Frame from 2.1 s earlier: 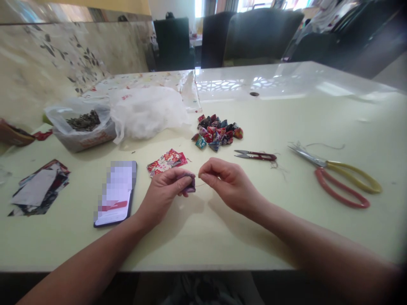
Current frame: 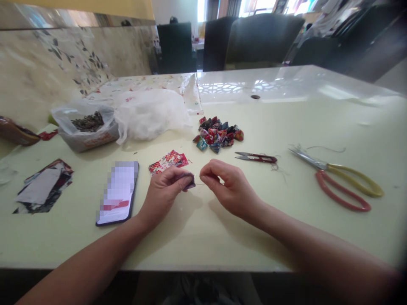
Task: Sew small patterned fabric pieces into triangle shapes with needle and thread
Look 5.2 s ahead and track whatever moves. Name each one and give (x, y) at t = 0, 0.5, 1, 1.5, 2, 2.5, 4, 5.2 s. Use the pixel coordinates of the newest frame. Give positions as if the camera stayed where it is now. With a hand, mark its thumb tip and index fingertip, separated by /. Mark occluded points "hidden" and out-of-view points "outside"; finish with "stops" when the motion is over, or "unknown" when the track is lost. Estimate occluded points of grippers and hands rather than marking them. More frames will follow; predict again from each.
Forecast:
left hand: (191, 178)/(190, 177) (194, 179)/(192, 181) (195, 184)/(192, 186) (194, 186)/(193, 189) (199, 187)/(193, 192) (198, 186)/(193, 191) (199, 187)/(195, 193) (196, 182)/(198, 184)
right hand: (205, 176)/(206, 184) (205, 176)/(207, 184) (200, 180)/(199, 187) (201, 182)/(201, 193) (199, 181)/(202, 185) (204, 179)/(205, 188) (203, 181)/(205, 188) (206, 176)/(208, 185)

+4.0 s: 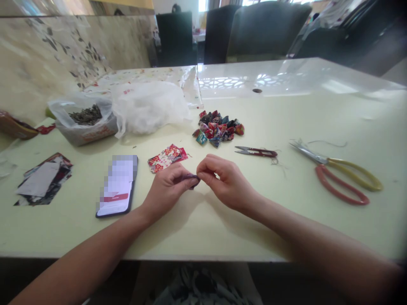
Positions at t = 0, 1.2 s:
left hand: (198, 179)/(194, 186) (195, 175)/(197, 177)

